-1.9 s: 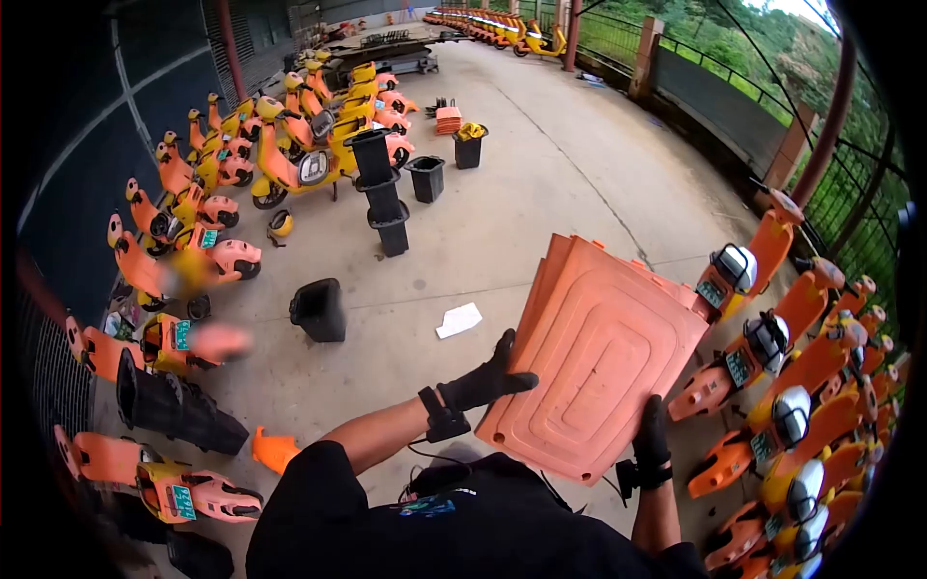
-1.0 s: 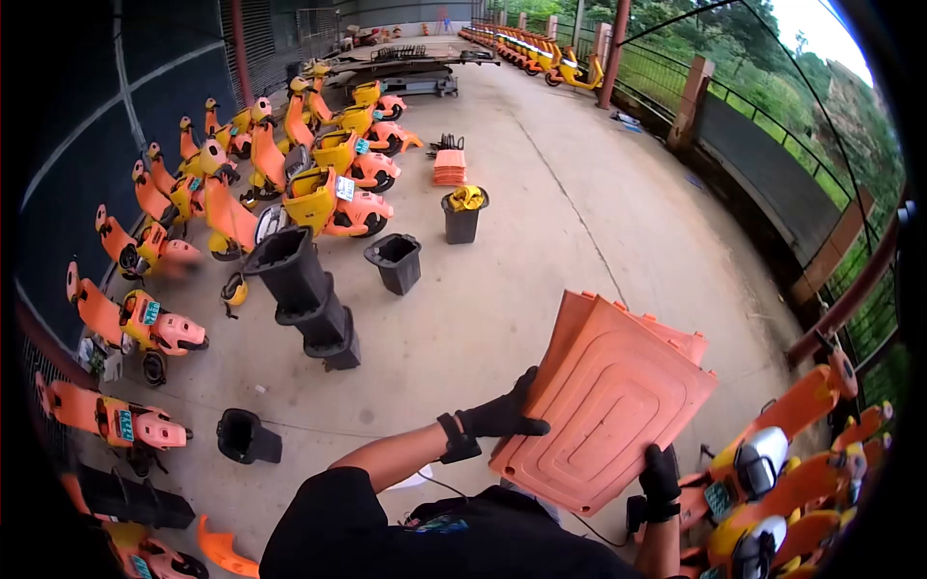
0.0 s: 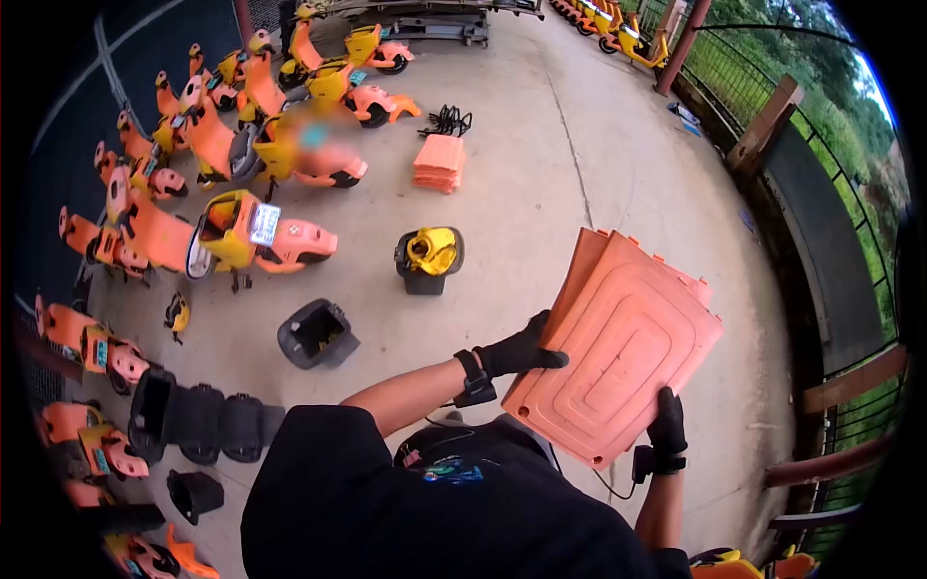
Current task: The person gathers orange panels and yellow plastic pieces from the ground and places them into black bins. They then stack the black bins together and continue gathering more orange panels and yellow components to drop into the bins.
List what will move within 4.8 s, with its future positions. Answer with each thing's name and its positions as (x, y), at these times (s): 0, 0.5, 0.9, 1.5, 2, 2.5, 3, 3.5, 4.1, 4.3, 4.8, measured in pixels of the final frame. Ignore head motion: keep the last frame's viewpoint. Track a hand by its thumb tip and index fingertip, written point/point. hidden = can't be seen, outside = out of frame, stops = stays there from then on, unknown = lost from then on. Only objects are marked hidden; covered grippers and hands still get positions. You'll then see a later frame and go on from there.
stack of orange panels: (616, 347) (620, 179) (592, 124) (542, 77) (471, 68) (449, 104) (443, 141) stops
left hand: (567, 358)/(558, 307) (591, 186)/(578, 178) (572, 136)/(562, 131) (530, 86)/(520, 88) (480, 79)/(470, 85) (467, 107)/(459, 120) (461, 136)/(461, 150) (459, 151)/(462, 163) (458, 154)/(460, 164) (460, 154)/(460, 165) (454, 153)/(455, 160)

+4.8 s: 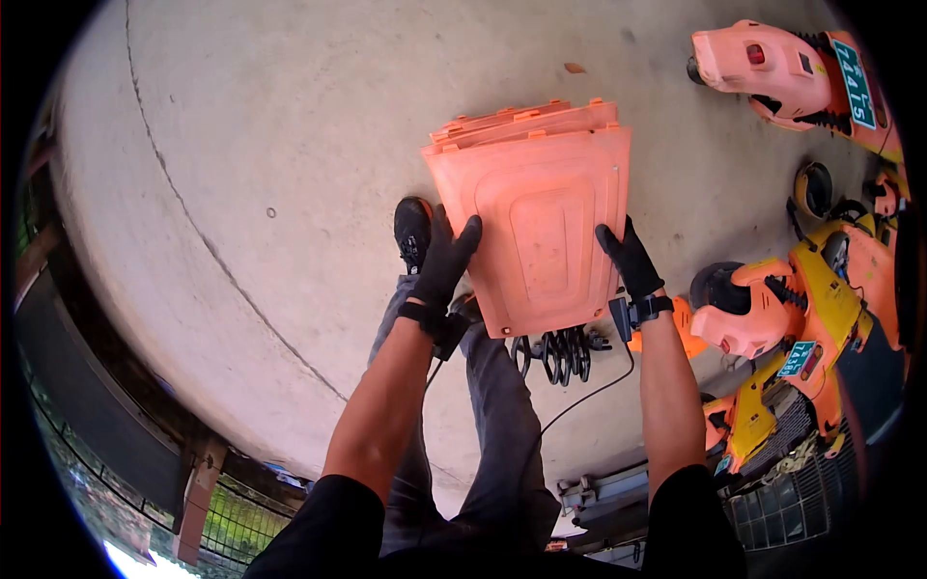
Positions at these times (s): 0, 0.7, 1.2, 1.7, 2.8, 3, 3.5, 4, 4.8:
stack of orange panels: (539, 232) (544, 231) (553, 217) (552, 216) (539, 224) (542, 224) (547, 225) (552, 224) (565, 224)
left hand: (476, 213)/(472, 200) (508, 242)/(476, 206) (512, 250)/(461, 220) (511, 257)/(461, 221) (487, 239)/(459, 213) (486, 238)/(451, 219) (494, 243)/(455, 221) (500, 254)/(459, 225) unknown
right hand: (599, 225)/(606, 205) (601, 233)/(618, 199) (621, 212)/(625, 196) (602, 221)/(615, 190) (621, 214)/(613, 205) (617, 217)/(614, 204) (619, 217)/(618, 202) (626, 211)/(625, 195) (628, 214)/(630, 199)

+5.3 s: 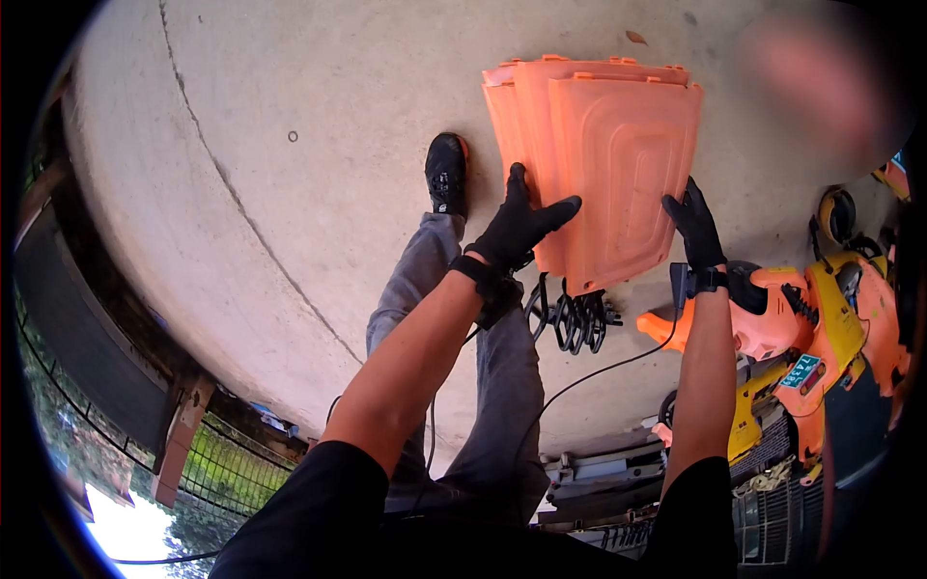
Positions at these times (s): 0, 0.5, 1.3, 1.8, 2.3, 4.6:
stack of orange panels: (620, 179) (595, 184) (704, 295) (727, 224) (697, 160) hidden
left hand: (573, 200)/(528, 165) (579, 193)/(548, 165) (692, 304)/(667, 257) (707, 221)/(695, 214) (683, 220)/(670, 199) unknown
right hand: (669, 192)/(679, 170) (663, 206)/(648, 191) (724, 353)/(723, 332) (762, 259)/(762, 242) (667, 197)/(690, 179) unknown

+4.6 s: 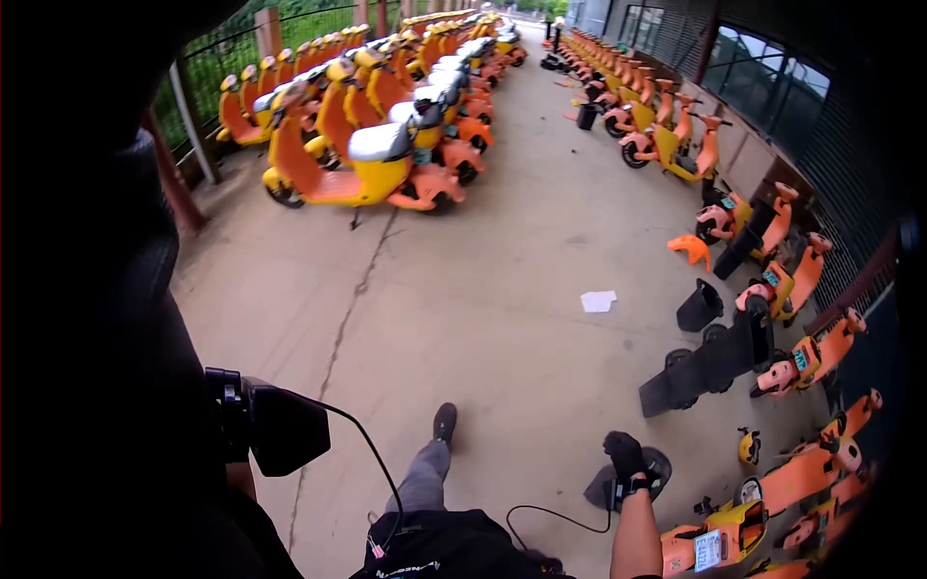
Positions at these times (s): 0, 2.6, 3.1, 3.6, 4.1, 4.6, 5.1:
small black part: hidden (573, 152) (573, 152) (571, 173) hidden hidden hidden
right hand: (609, 435)/(606, 433) (593, 124)/(594, 125) (585, 131)/(583, 131) (569, 174)/(570, 179) (550, 118)/(549, 117) (543, 106)/(543, 107) (558, 75)/(559, 76)

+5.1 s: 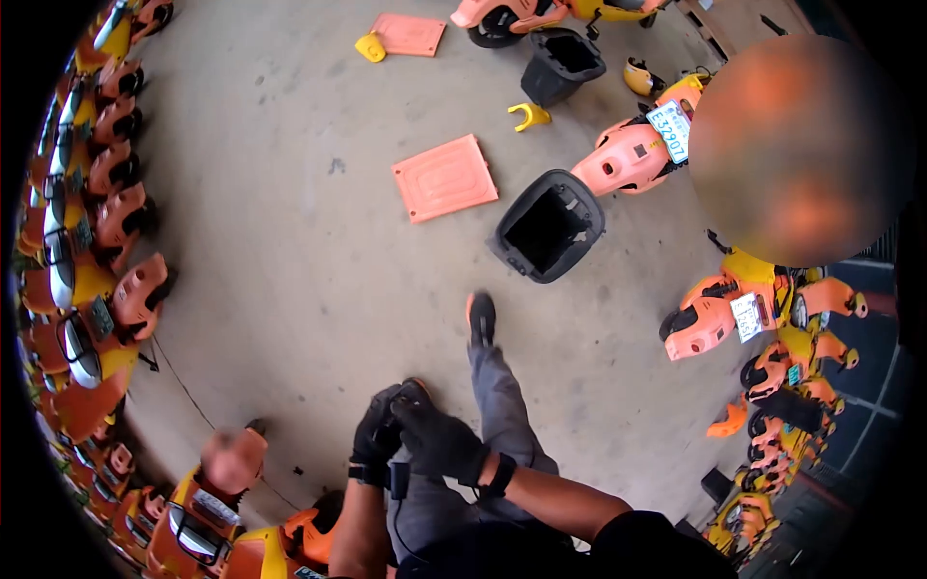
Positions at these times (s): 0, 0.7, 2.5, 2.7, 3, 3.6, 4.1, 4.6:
black plastic bin: (547, 227) (524, 211) (434, 198) (434, 197) (430, 209) (422, 207) (340, 112) (303, 59)
yellow forked plastic piece: (530, 116) (530, 116) (510, 113) (471, 126) (432, 202) (448, 199) (363, 97) (307, 50)
orange panel: (445, 178) (445, 178) (445, 178) (445, 178) (445, 178) (452, 131) outside outside
left hand: (390, 402)/(401, 387) (503, 213)/(497, 214) (451, 216)/(456, 217) (453, 215)/(457, 217) (453, 228)/(454, 230) (453, 222)/(448, 228) (358, 117)/(354, 125) (302, 60)/(303, 65)
right hand: (416, 428)/(404, 397) (544, 229)/(544, 228) (516, 114)/(513, 102) (483, 123)/(470, 123) (464, 134)/(464, 136) (475, 105)/(476, 105) outside outside

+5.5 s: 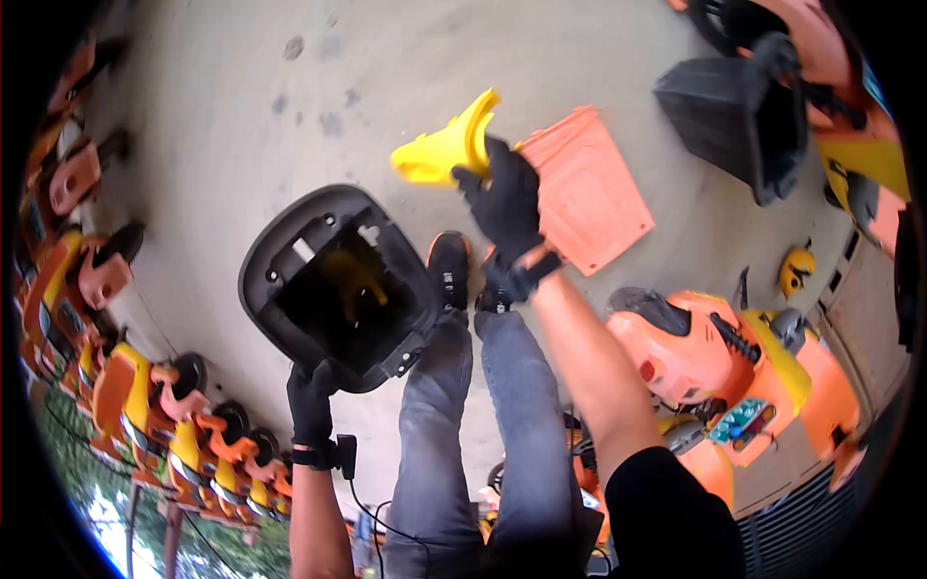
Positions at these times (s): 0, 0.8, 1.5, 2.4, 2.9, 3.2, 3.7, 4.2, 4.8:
black plastic bin: (340, 288) (386, 323) (440, 440) outside hidden hidden hidden hidden hidden
black plastic bin: hidden (616, 401) (593, 489) (727, 416) (820, 263) (806, 239) (825, 259) (837, 255) (784, 254)
black plastic bin: (736, 116) (736, 116) (736, 116) (736, 116) (736, 116) (736, 116) (736, 116) (723, 140) (703, 152)
left hand: (328, 362)/(328, 355) (351, 409)/(348, 399) (353, 520)/(333, 516) (163, 16)/(156, 27) unknown
right hand: (453, 177)/(472, 148) (585, 416)/(616, 417) (635, 500)/(645, 486) (761, 501)/(760, 496) (854, 261)/(873, 273) (827, 174)/(852, 205) (856, 236)/(869, 258) (871, 199)/(880, 230) (818, 184)/(828, 218)

